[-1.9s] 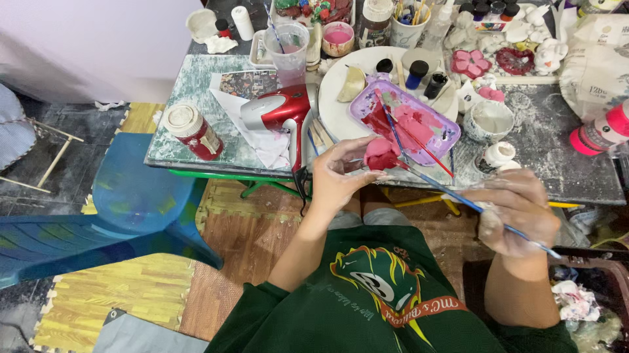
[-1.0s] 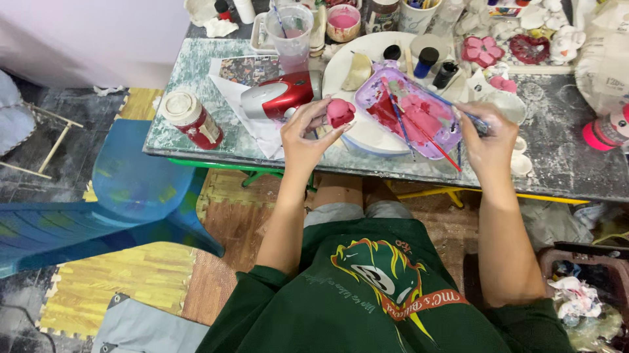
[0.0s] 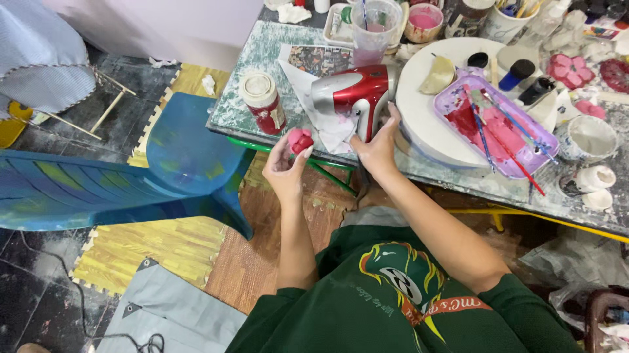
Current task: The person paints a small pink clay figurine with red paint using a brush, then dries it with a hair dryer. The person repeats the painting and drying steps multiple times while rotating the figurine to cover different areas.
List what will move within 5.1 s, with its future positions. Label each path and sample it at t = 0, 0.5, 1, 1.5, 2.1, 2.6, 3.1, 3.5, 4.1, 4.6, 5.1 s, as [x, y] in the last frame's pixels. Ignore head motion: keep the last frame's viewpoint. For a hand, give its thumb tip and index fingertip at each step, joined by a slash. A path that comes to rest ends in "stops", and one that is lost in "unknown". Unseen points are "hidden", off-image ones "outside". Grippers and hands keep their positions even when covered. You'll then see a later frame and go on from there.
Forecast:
small pink clay figurine: [300, 141] [303, 142] [402, 113] [452, 131] [456, 132] [458, 129] [458, 131] [460, 131] [440, 135] [443, 133] [447, 131]
red and silver hair dryer: [358, 91] [368, 52] outside outside outside outside outside outside [584, 119] [576, 123] [582, 113]
left hand: [309, 149]/[290, 133] [309, 150]/[297, 134] [402, 124]/[399, 104] [452, 151]/[452, 123] [458, 147]/[454, 112] [461, 147]/[454, 110] [462, 147]/[454, 109] [462, 147]/[456, 111] [446, 151]/[445, 120] [451, 150]/[444, 120] [455, 147]/[445, 119]
right hand: [353, 135]/[389, 102] [377, 126]/[394, 92] outside/[578, 149] outside [611, 173]/[618, 153] [603, 181]/outside [582, 176]/[625, 156] [576, 173]/outside [572, 178]/[623, 179] [574, 182]/[628, 160] [584, 173]/outside

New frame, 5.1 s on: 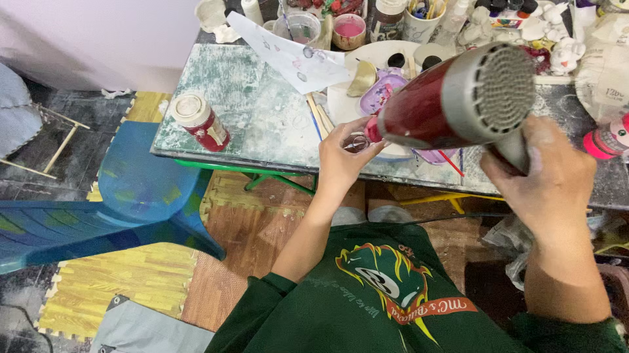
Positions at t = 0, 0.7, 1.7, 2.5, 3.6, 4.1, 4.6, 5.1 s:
small pink clay figurine: [374, 129] [376, 130] [318, 130] [332, 128] [250, 133] [243, 145] [292, 128] [388, 111]
red and silver hair dryer: [454, 100] [466, 87] [379, 106] [491, 50] [305, 40] [283, 95] [277, 102] [280, 107]
left hand: [383, 144]/[370, 119] [383, 145]/[370, 118] [332, 142]/[314, 119] [341, 141]/[324, 114] [262, 141]/[234, 124] [255, 152]/[228, 135] [299, 139]/[280, 114] [381, 130]/[381, 97]
right hand: [486, 150]/[517, 125] [489, 143]/[527, 136] [412, 149]/[436, 116] [461, 130]/[492, 111] [313, 104]/[306, 81] [285, 134]/[285, 123] [297, 144]/[296, 124] [392, 145]/[422, 88]

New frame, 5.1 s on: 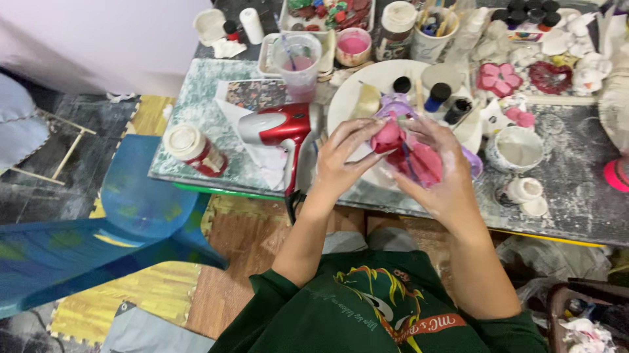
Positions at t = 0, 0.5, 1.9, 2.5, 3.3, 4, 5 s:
small pink clay figurine: [386, 137] [410, 132] [434, 161] [437, 165] [436, 184] [404, 188] [343, 181]
left hand: [380, 156]/[379, 124] [395, 151]/[403, 119] [398, 192]/[393, 143] [425, 210]/[405, 190] [406, 190]/[395, 183] [370, 188]/[372, 167] [327, 164]/[350, 147]
right hand: [391, 175]/[422, 118] [398, 154]/[435, 117] [462, 181]/[411, 161] [465, 182]/[416, 159] [460, 203]/[411, 161] [392, 210]/[417, 173] [448, 191]/[458, 184]

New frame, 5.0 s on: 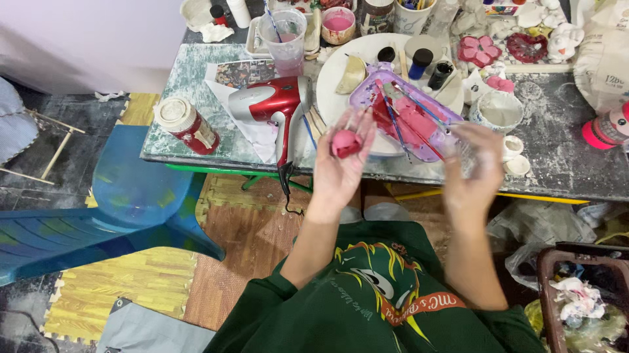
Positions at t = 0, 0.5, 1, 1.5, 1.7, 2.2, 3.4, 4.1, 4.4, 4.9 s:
small pink clay figurine: [345, 143] [324, 143] [329, 148] [339, 150] [347, 146] [356, 138] [351, 136] [361, 142] [374, 149] [376, 153]
dark blue speckled paintbrush: [397, 127] [397, 127] [398, 116] [462, 90] [450, 119] [453, 127] [487, 135] [517, 142] [528, 152] [507, 187]
left hand: [330, 127]/[351, 110] [307, 129]/[326, 113] [313, 135]/[332, 118] [323, 136]/[342, 122] [335, 133]/[353, 119] [344, 124]/[363, 110] [338, 121]/[356, 108] [346, 126]/[371, 111] [362, 133]/[391, 113] [362, 137]/[394, 117]
right hand: [445, 142]/[454, 134] [425, 176]/[440, 143] [413, 146]/[416, 137] [473, 85]/[466, 89] [468, 117]/[461, 118] [467, 126]/[460, 124] [498, 130]/[491, 134] [524, 136]/[512, 139] [510, 145]/[514, 149] [473, 176]/[483, 173]

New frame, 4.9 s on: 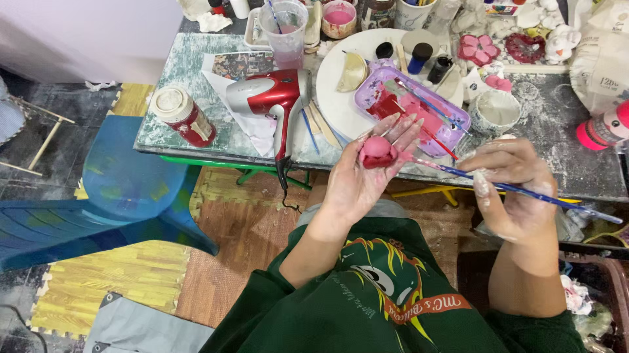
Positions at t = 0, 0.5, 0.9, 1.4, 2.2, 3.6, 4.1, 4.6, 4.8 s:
small pink clay figurine: [377, 152] [378, 156] [377, 155] [344, 144] [339, 143] [331, 134] stops
dark blue speckled paintbrush: [511, 188] [504, 190] [501, 197] [542, 125] [429, 115] stops
red paintbrush: [432, 136] [432, 136] [432, 136] [432, 136] [432, 136] outside outside [277, 7] outside
left hand: [364, 135]/[396, 116] [367, 135]/[398, 117] [365, 139]/[395, 121] [331, 129]/[354, 109] [327, 132]/[346, 114] [319, 123]/[337, 108] stops
right hand: [474, 177]/[485, 174] [467, 177]/[477, 175] [462, 183]/[473, 179] [530, 121]/[542, 123] [451, 160]/[470, 140] outside outside [306, 11]/[307, 11] outside/[304, 1]

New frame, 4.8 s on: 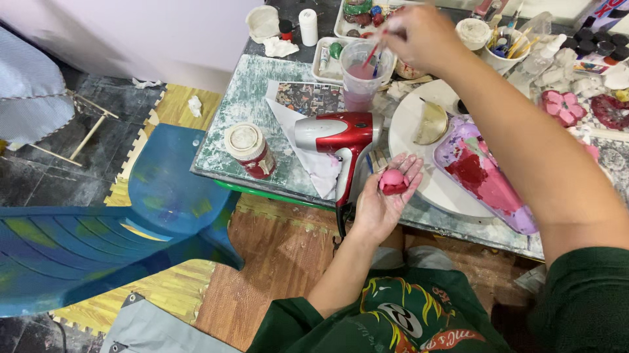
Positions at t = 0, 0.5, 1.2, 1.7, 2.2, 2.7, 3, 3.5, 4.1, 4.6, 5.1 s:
small pink clay figurine: [393, 181] [391, 182] [384, 184] [381, 182] [404, 189] [415, 192] [412, 191] [413, 193] [421, 198] stops
red paintbrush: [374, 51] [382, 29] [412, 68] [412, 77] outside [604, 249] [597, 246] [610, 230] [601, 245] [578, 242] [573, 242]
left hand: [382, 168]/[404, 156] [380, 169]/[401, 157] [374, 171]/[394, 158] [370, 169]/[391, 156] [393, 175]/[418, 160] [407, 177]/[431, 163] [404, 178]/[429, 162] [406, 178]/[431, 163] [412, 184]/[440, 166] stops
right hand: [381, 40]/[384, 41] [388, 20]/[401, 12] [407, 67]/[414, 66] [413, 65]/[414, 69] outside [547, 214]/[557, 215] [541, 214]/[548, 211] [565, 199]/[566, 209] [556, 211]/[560, 211] [532, 214]/[538, 212] [525, 212]/[530, 210]

